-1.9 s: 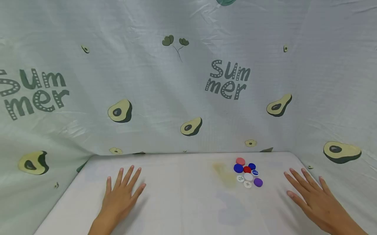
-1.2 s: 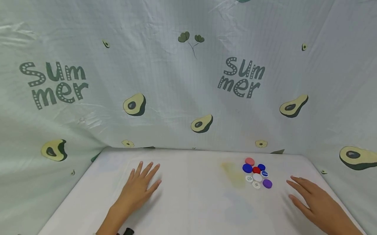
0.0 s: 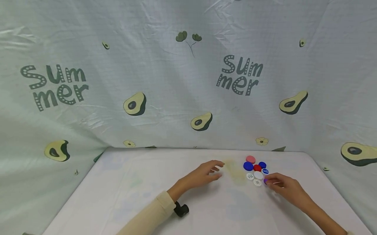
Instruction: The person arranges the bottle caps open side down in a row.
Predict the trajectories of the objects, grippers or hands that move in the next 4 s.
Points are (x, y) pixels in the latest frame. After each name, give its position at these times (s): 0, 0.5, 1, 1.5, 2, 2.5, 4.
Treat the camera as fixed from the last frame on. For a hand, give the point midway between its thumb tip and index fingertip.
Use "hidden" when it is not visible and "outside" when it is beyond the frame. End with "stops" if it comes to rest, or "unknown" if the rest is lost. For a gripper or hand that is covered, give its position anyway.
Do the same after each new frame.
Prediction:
white bottle cap with small logo: (257, 182) (257, 182) (257, 182) (257, 183) (257, 182) (256, 179) (244, 172)
left hand: (221, 169) (237, 172) (243, 173) (250, 182) (252, 183) (253, 179) (241, 173)
right hand: (263, 181) (262, 180) (258, 181) (257, 183) (256, 185) (256, 182) (243, 175)

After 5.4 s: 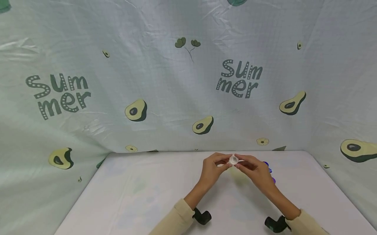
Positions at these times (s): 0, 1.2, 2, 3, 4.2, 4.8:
white bottle cap with small logo: (234, 160) (205, 157) (197, 161) (187, 161) hidden (186, 164)
left hand: (229, 160) (202, 158) (195, 162) (184, 162) (203, 158) (238, 165)
right hand: (234, 161) (205, 159) (197, 162) (187, 163) (218, 152) (253, 156)

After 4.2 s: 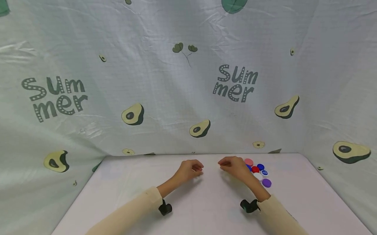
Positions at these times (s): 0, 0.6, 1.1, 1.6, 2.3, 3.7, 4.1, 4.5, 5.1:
purple bottle cap: (267, 183) (267, 183) (267, 183) (266, 183) (268, 213) (257, 204) (244, 199) (229, 194) (221, 186)
left hand: (200, 170) (238, 183) (254, 185) (262, 185) (266, 206) (258, 197) (246, 191) (233, 186) (225, 180)
right hand: (218, 166) (257, 175) (267, 184) (264, 184) (270, 208) (260, 198) (249, 191) (237, 190) (231, 180)

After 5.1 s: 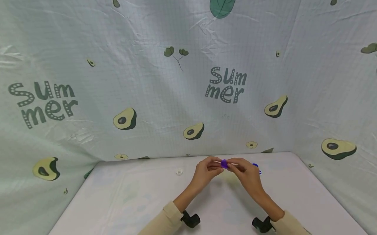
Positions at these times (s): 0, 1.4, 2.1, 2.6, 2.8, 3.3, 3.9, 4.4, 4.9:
purple bottle cap: (224, 164) (200, 164) (191, 164) (188, 166) (187, 166) (185, 168) (186, 169) (185, 171) (185, 172)
left hand: (220, 165) (197, 164) (188, 164) (185, 167) (184, 167) (182, 169) stops
right hand: (225, 164) (200, 164) (191, 164) (187, 166) (186, 166) (185, 168) (185, 169) stops

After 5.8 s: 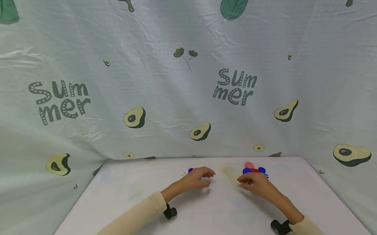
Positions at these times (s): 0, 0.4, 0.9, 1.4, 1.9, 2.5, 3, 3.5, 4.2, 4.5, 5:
white bottle cap with dark print: (249, 178) (249, 178) (249, 178) (249, 178) (249, 179) (249, 179) (248, 176) (246, 173) (243, 170) (240, 168) (235, 165)
left hand: (209, 179) (216, 182) (230, 183) (239, 179) (243, 179) (245, 180) (244, 176) (243, 172) (240, 169) (237, 168) (231, 165)
right hand: (236, 183) (251, 183) (251, 182) (249, 181) (249, 181) (248, 181) (246, 177) (246, 173) (243, 171) (240, 169) (237, 168)

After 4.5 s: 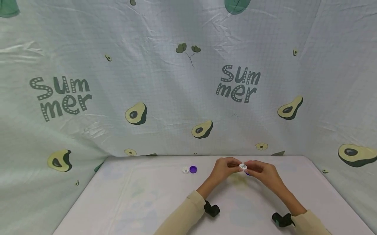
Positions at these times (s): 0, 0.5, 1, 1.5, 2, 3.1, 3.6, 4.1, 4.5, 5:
white bottle cap with dark print: (243, 166) (237, 164) (237, 161) (235, 160) (229, 160) (214, 162) (209, 164) (206, 163) (203, 162) (201, 161)
left hand: (240, 166) (233, 164) (233, 160) (231, 161) (225, 160) (210, 164) (205, 165) (202, 164) (200, 163) (197, 161)
right hand: (242, 168) (239, 167) (239, 162) (236, 162) (230, 161) (214, 164) (209, 166) (206, 165) (203, 164) (200, 162)

